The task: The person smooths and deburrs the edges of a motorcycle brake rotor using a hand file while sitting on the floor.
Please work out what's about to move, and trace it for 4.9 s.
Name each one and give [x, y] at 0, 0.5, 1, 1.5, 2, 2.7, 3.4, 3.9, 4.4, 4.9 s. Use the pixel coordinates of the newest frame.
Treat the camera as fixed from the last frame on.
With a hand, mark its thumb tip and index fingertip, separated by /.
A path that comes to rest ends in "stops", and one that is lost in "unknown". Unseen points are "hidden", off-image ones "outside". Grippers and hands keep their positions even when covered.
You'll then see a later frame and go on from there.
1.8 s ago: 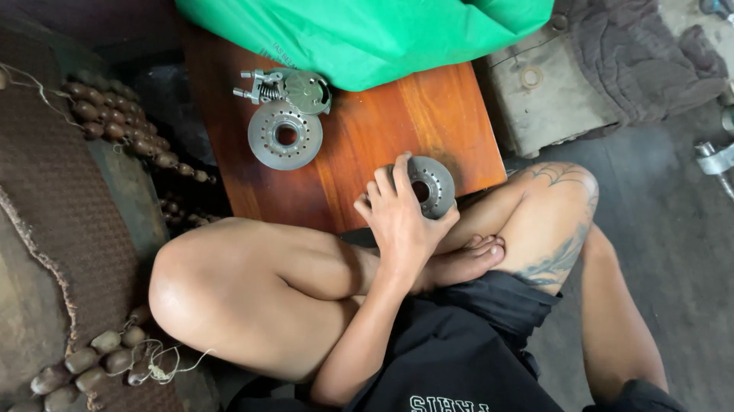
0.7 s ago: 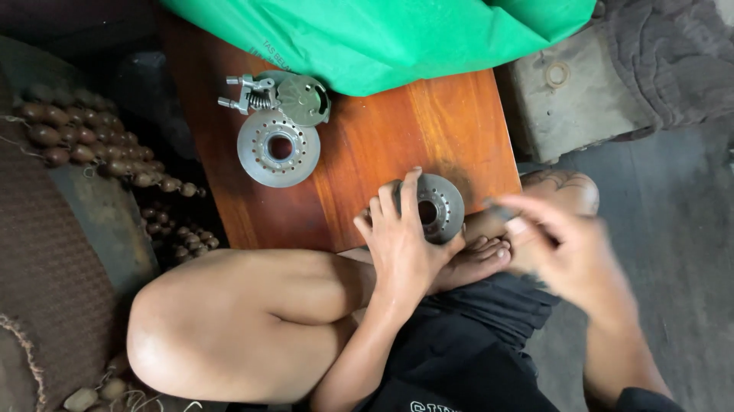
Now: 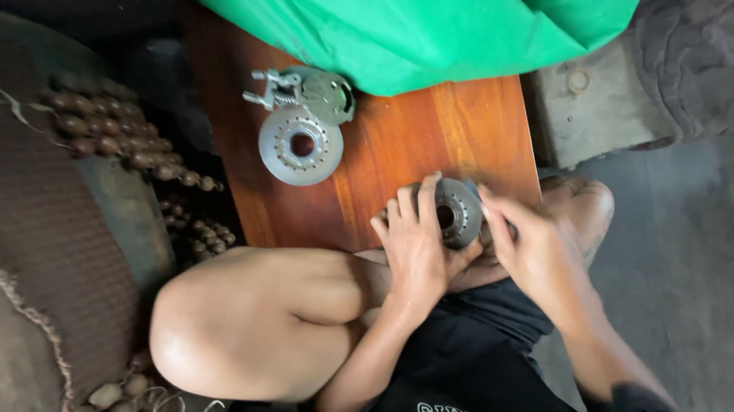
round perforated metal brake rotor: [447, 214] [445, 216] [445, 218] [443, 222] [439, 227] [436, 218] [438, 211] stops
long dark metal hand file: [510, 229] [511, 243] [499, 222] [494, 240] [499, 255] [497, 224] [489, 188] [493, 194] [505, 169] [502, 144]
left hand: [475, 245]/[435, 175] [474, 247]/[435, 176] [470, 245]/[434, 178] [471, 256]/[437, 181] [453, 266]/[437, 180] [461, 254]/[412, 181] [465, 252]/[416, 174] [447, 211]/[441, 195] [454, 203]/[447, 195] [476, 220]/[421, 171]
right hand: [485, 207]/[476, 207] [490, 228]/[481, 227] [476, 207]/[471, 199] [476, 224]/[470, 221] [480, 241]/[477, 227] [474, 212]/[473, 201] [450, 191]/[452, 188] [467, 201]/[461, 178] [487, 177]/[488, 152] [488, 145]/[479, 146]

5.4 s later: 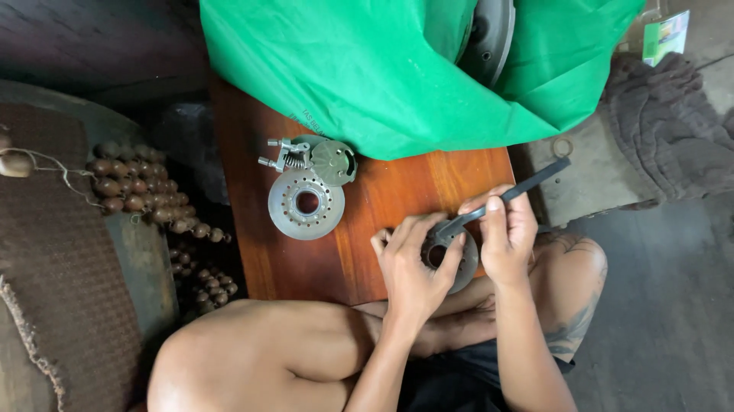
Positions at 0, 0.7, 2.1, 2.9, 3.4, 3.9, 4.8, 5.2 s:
long dark metal hand file: [503, 197] [495, 194] [506, 193] [505, 190] [508, 187] [515, 186] [496, 195] [500, 194]
left hand: [465, 237]/[449, 218] [478, 264]/[419, 215] [498, 319]/[498, 300] [509, 313]/[501, 314] [511, 315]/[495, 310] [514, 323]/[493, 314] [513, 311]/[484, 308] [512, 310]/[490, 304]
right hand: [496, 200]/[485, 199] [481, 198]/[479, 197] [491, 201]/[490, 191] [493, 197]/[485, 190] [496, 193]/[488, 187] [503, 193]/[496, 183] [484, 199]/[477, 190] [487, 197]/[480, 186]

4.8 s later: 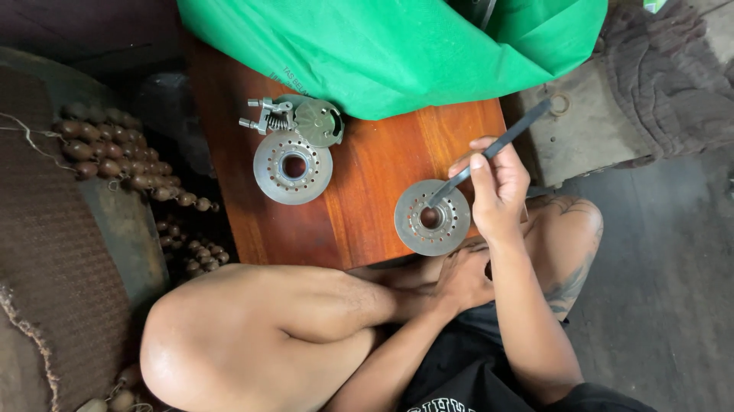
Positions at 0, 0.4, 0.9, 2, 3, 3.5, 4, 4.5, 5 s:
left hand: [512, 272]/[483, 272] [511, 271]/[489, 268] [514, 264]/[484, 268] [515, 271]/[493, 259] [509, 279]/[501, 260] [505, 282]/[501, 264] [509, 284]/[502, 263] [512, 282]/[500, 272] [511, 279]/[504, 269]
right hand: [477, 158]/[470, 149] [481, 155]/[473, 144] [481, 155]/[476, 146] [488, 151]/[482, 143] [489, 155]/[481, 143] [474, 157]/[467, 146] [487, 153]/[480, 138] [480, 156]/[475, 143] [479, 154]/[472, 144]

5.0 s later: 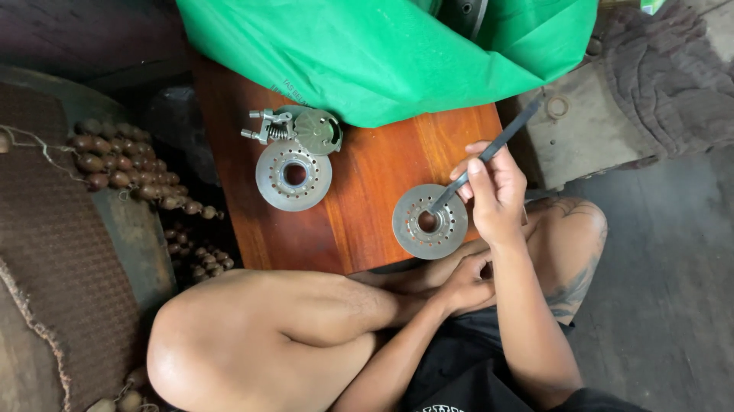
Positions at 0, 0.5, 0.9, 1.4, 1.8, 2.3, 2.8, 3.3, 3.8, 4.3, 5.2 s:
left hand: [513, 284]/[506, 275] [515, 286]/[506, 277] [509, 279]/[507, 271] [513, 284]/[512, 268] [513, 283]/[508, 273] [512, 286]/[507, 275] [513, 287]/[510, 272] [514, 285]/[511, 272] [518, 287]/[511, 271] [517, 284]/[512, 267] [473, 239]/[401, 181]
right hand: [474, 161]/[467, 152] [472, 164]/[463, 151] [475, 165]/[467, 149] [478, 165]/[471, 149] [485, 159]/[478, 143] [490, 159]/[483, 143] [483, 162]/[477, 146] [487, 159]/[480, 143] [483, 161]/[476, 145] [480, 162]/[473, 146] [474, 166]/[473, 146]

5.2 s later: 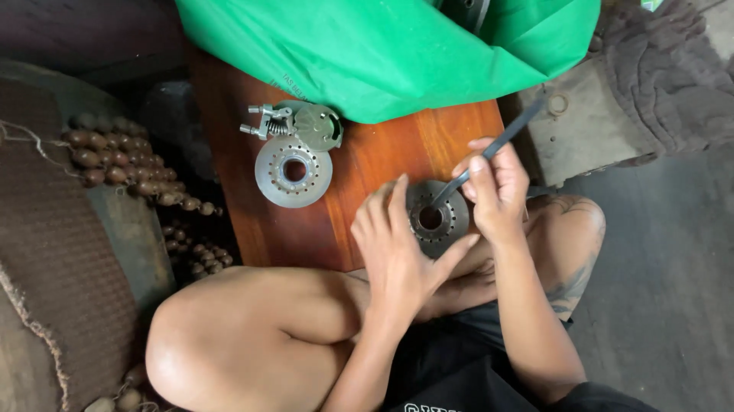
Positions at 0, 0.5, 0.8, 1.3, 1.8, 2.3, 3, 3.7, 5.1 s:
long dark metal hand file: [487, 153] [472, 156] [485, 149] [488, 153] [480, 160] [482, 166] [483, 164] [490, 158] [510, 163]
left hand: [474, 238]/[402, 179] [468, 238]/[412, 179] [465, 239]/[412, 180] [468, 241]/[413, 180] [469, 241]/[416, 181] [468, 244]/[416, 181] [467, 246]/[416, 182] [470, 246]/[418, 182] [470, 254]/[404, 185]
right hand: [475, 164]/[474, 144] [463, 163]/[455, 151] [478, 156]/[470, 144] [477, 159]/[471, 147] [464, 172]/[457, 160] [461, 178]/[458, 166] [459, 181]/[457, 169] [471, 169]/[465, 160] [489, 172]/[487, 163]

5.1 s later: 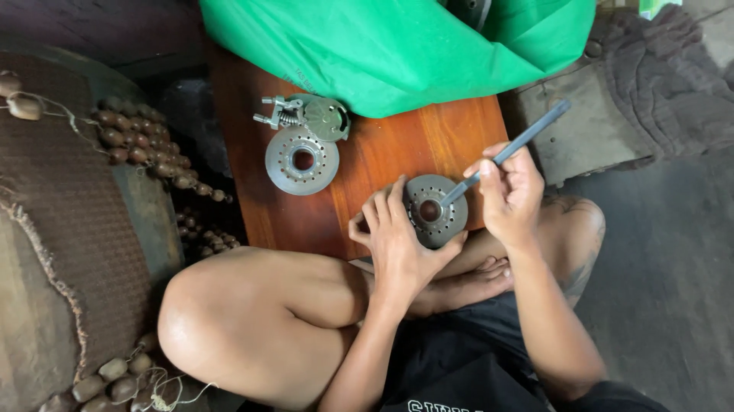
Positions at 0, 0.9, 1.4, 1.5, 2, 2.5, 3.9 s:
long dark metal hand file: [505, 154] [507, 149] [504, 146] [504, 145] [520, 237] [497, 263] [491, 269]
right hand: [485, 162]/[483, 155] [485, 156]/[483, 150] [482, 154]/[480, 151] [482, 154]/[481, 151] [467, 215]/[500, 219] [457, 232]/[473, 242] [453, 243]/[448, 227]

